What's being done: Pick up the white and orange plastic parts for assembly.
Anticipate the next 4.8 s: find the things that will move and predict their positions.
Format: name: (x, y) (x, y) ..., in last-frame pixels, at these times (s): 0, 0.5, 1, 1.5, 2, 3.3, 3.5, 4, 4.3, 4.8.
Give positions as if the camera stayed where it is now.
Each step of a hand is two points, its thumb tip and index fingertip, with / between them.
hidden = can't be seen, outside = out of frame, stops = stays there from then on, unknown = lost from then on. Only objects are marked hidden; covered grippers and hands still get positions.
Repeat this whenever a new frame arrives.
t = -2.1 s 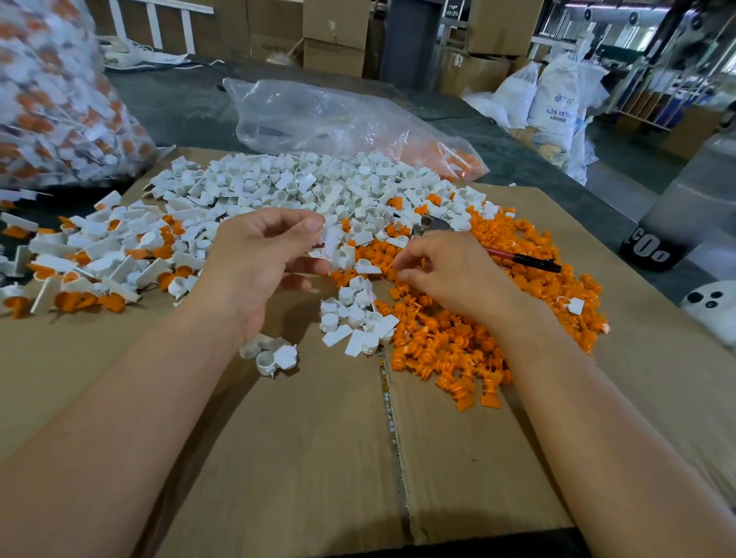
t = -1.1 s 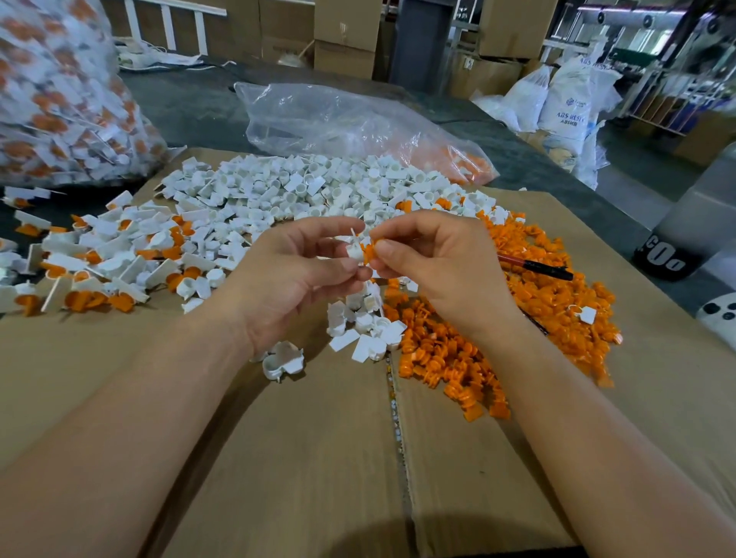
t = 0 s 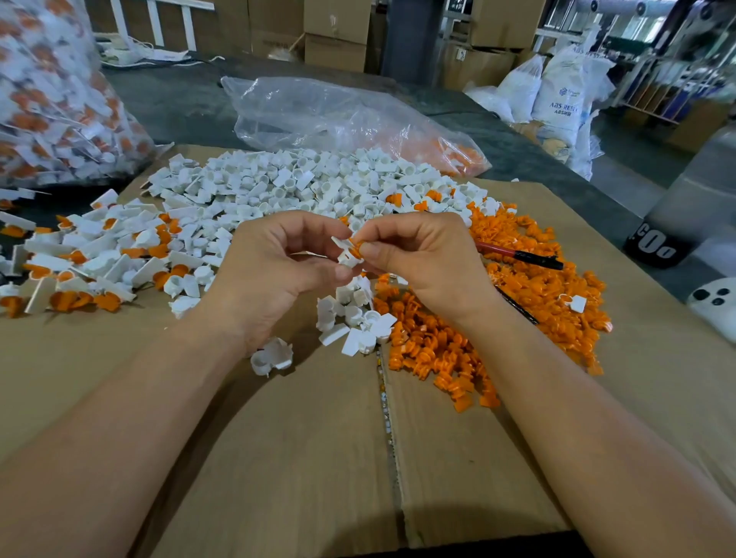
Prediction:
white plastic part: (345, 252) (348, 263) (328, 249) (330, 251) (331, 244) (328, 243) (329, 242) stops
orange plastic part: (357, 249) (353, 260) (341, 257) (345, 260) (346, 252) (343, 252) (345, 251) (351, 254) stops
left hand: (352, 283)/(356, 243) (345, 257)/(353, 241) (340, 281)/(338, 240) (348, 271)/(341, 252) (343, 261)/(343, 252) (340, 261)/(334, 251) (346, 261)/(336, 248) (353, 263)/(338, 255) stops
right hand: (359, 250)/(351, 237) (355, 258)/(343, 240) (334, 270)/(331, 236) (338, 271)/(334, 247) (335, 271)/(334, 233) (340, 278)/(336, 223) (347, 270)/(334, 224) (344, 269)/(339, 240) (342, 270)/(339, 244) (343, 269)/(337, 230)

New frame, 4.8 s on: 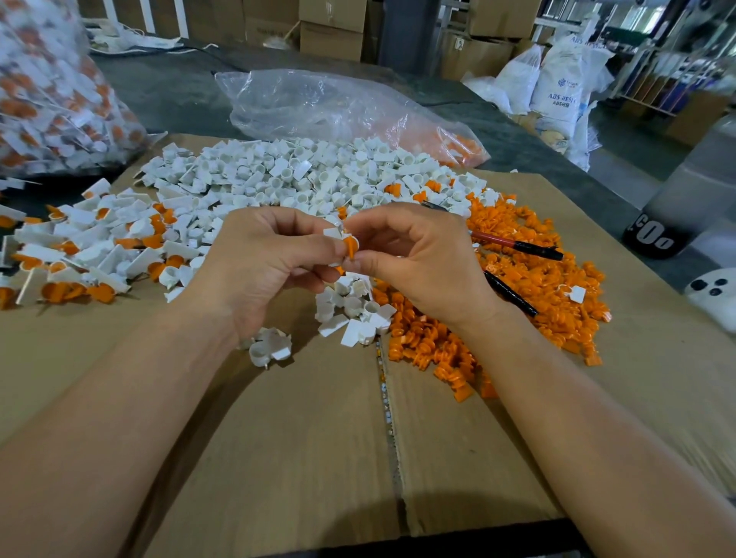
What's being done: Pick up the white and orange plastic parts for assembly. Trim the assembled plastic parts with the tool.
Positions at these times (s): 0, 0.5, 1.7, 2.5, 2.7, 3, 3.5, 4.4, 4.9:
red and black handled pliers: (484, 238) (484, 238) (484, 238) (451, 244) (453, 229) (430, 175) (357, 218) (340, 231) (353, 215)
white plastic part: (333, 234) (330, 236) (325, 232) (321, 230) (314, 229) (293, 210) (276, 190) (270, 204) (278, 197)
orange plastic part: (350, 246) (346, 247) (340, 240) (336, 237) (329, 233) (311, 210) (292, 188) (283, 202) (292, 193)
left hand: (351, 254)/(340, 244) (346, 257)/(340, 248) (338, 249)/(330, 239) (334, 247)/(326, 235) (332, 243)/(322, 233) (310, 219)/(302, 211) (298, 192)/(289, 187) (282, 211)/(279, 200) (295, 205)/(286, 199)
right hand: (342, 259)/(336, 219) (341, 258)/(338, 222) (373, 232)/(376, 202) (452, 282)/(478, 223) (470, 261)/(481, 209) (445, 210)/(434, 174) (366, 240)/(373, 204) (351, 258)/(370, 254) (361, 245)/(376, 217)

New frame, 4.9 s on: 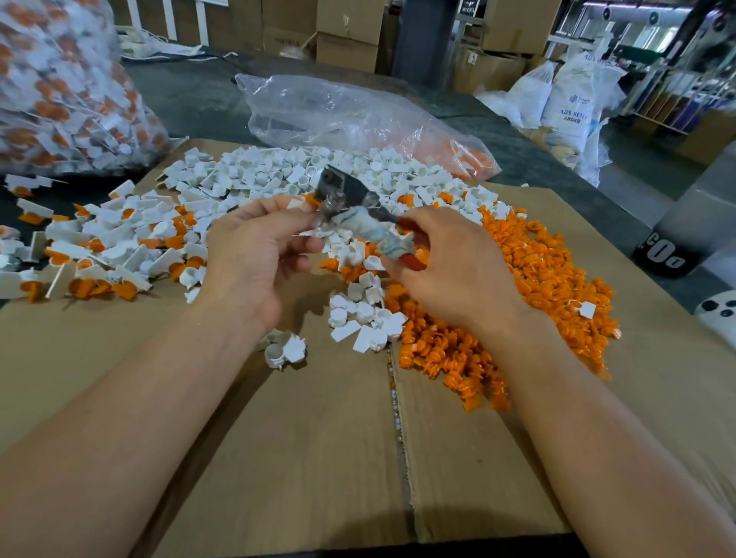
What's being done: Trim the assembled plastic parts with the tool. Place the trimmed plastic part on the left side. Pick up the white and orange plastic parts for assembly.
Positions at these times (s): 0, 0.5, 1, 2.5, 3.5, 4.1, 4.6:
red and black handled pliers: (370, 223) (464, 222) (463, 242) (492, 251) stops
white plastic part: (298, 204) (168, 171) hidden hidden hidden hidden hidden
orange plastic part: (312, 200) (150, 172) hidden hidden hidden hidden hidden
white plastic part: hidden hidden hidden (351, 242) (346, 257) (351, 258) (346, 239)
left hand: (313, 212)/(306, 205) (175, 179)/(192, 180) (284, 227)/(295, 223) (354, 248)/(358, 236) (363, 277)/(366, 240) (362, 279)/(373, 235) (359, 258)/(362, 216)
right hand: (376, 253)/(391, 226) (450, 249)/(493, 226) (445, 266)/(488, 240) (373, 268)/(386, 263) (355, 259)/(358, 247) (361, 259)/(356, 239) (357, 250)/(353, 216)

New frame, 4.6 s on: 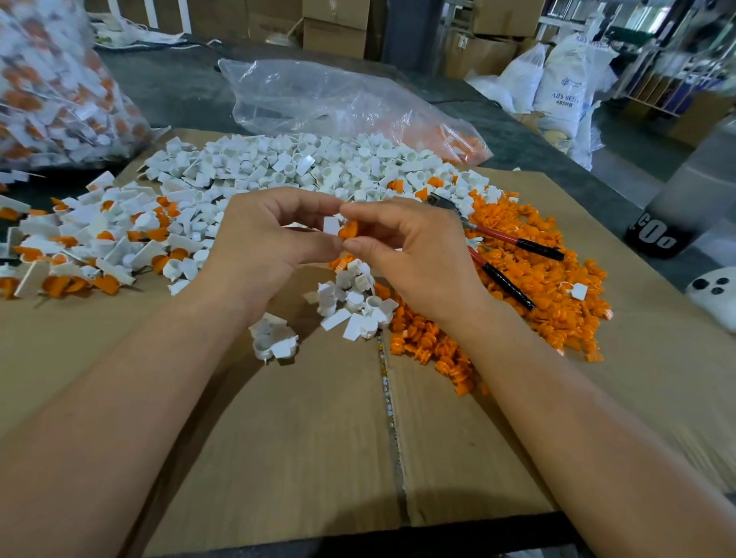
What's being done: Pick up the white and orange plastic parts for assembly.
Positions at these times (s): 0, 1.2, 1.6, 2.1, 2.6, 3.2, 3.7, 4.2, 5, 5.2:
left hand: (347, 245)/(348, 201) (348, 240)/(346, 229) (347, 241)/(344, 236) (347, 240)/(346, 235) (353, 243)/(348, 234) (346, 235)/(334, 223) (348, 243)/(336, 233) (351, 252)/(334, 238) (349, 250)/(332, 236) (352, 248)/(340, 240)
right hand: (345, 237)/(340, 202) (342, 239)/(346, 214) (344, 242)/(346, 213) (335, 255)/(340, 200) (344, 247)/(340, 216) (337, 249)/(340, 203) (344, 244)/(341, 215) (345, 246)/(338, 218) (339, 250)/(339, 216) (341, 252)/(344, 213)

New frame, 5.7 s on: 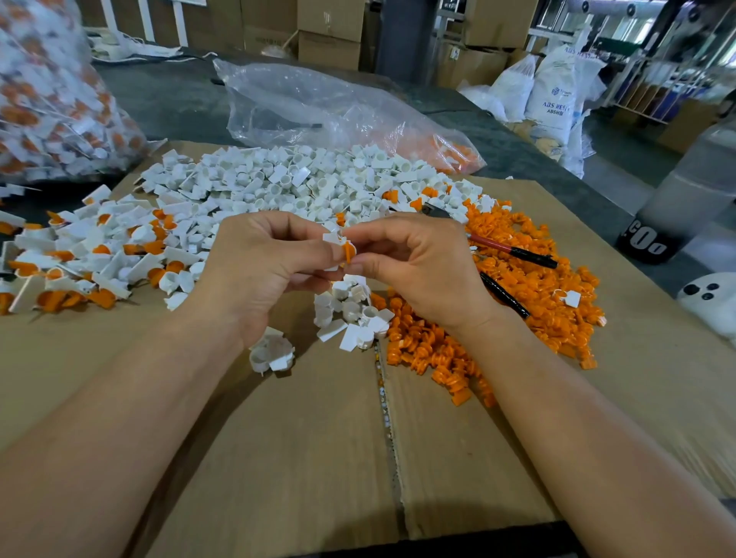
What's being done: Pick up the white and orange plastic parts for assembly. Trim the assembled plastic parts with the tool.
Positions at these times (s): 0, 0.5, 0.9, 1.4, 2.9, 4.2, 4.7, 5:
red and black handled pliers: (482, 243) (482, 243) (451, 247) (446, 217) (337, 228) (331, 237) (333, 227) (410, 202)
white plastic part: (333, 239) (328, 238) (325, 233) (316, 227) (268, 195) (271, 208) (273, 203) (267, 199)
orange plastic part: (348, 251) (344, 248) (340, 244) (331, 237) (285, 196) (285, 209) (287, 205) (281, 190)
left hand: (350, 258)/(338, 250) (339, 254)/(327, 243) (340, 252)/(325, 238) (330, 246)/(317, 233) (287, 200)/(272, 197) (289, 216)/(278, 212) (291, 212)/(280, 207) (288, 198)/(292, 205)
right hand: (346, 260)/(343, 230) (416, 228)/(431, 207) (451, 289)/(478, 227) (472, 253)/(484, 198) (347, 263)/(375, 263) (350, 269)/(373, 272) (342, 262)/(370, 250) (408, 231)/(436, 208)

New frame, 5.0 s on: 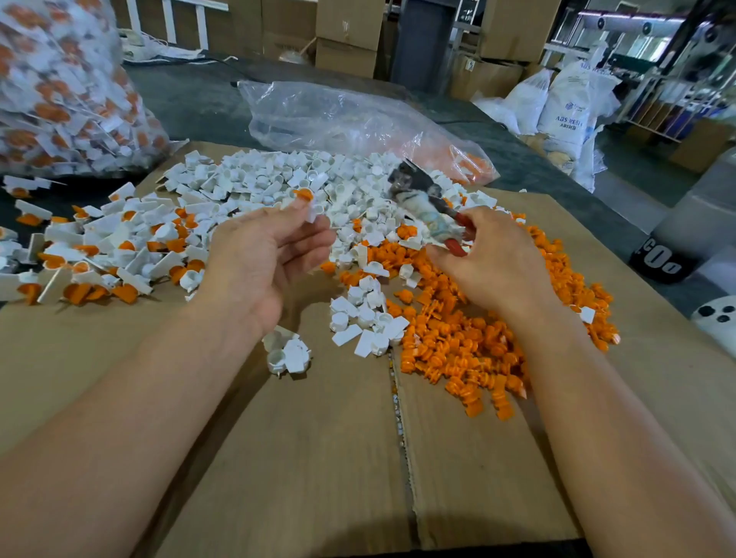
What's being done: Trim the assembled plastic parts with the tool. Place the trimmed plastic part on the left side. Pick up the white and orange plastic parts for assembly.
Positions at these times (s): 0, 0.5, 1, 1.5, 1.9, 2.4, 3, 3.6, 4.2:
red and black handled pliers: (431, 212) (455, 242) (453, 254) (449, 251) (522, 271) stops
white plastic part: hidden (281, 258) (286, 255) (296, 265) (307, 278) (335, 248) (346, 245) (361, 260) (364, 263)
left hand: (309, 203)/(314, 210) (171, 189)/(187, 182) (280, 245)/(291, 239) (276, 258)/(297, 256) (285, 258)/(303, 235) (330, 248)/(340, 231) (347, 259)/(358, 233) (362, 269)/(372, 249) (363, 272)/(371, 256)
right hand: (424, 240)/(452, 218) (444, 271)/(484, 241) (436, 276)/(477, 250) (447, 249)/(479, 234) (459, 216)/(459, 212) (386, 292)/(384, 277) (412, 247)/(387, 219) (372, 247)/(374, 240) (374, 251)/(382, 266)

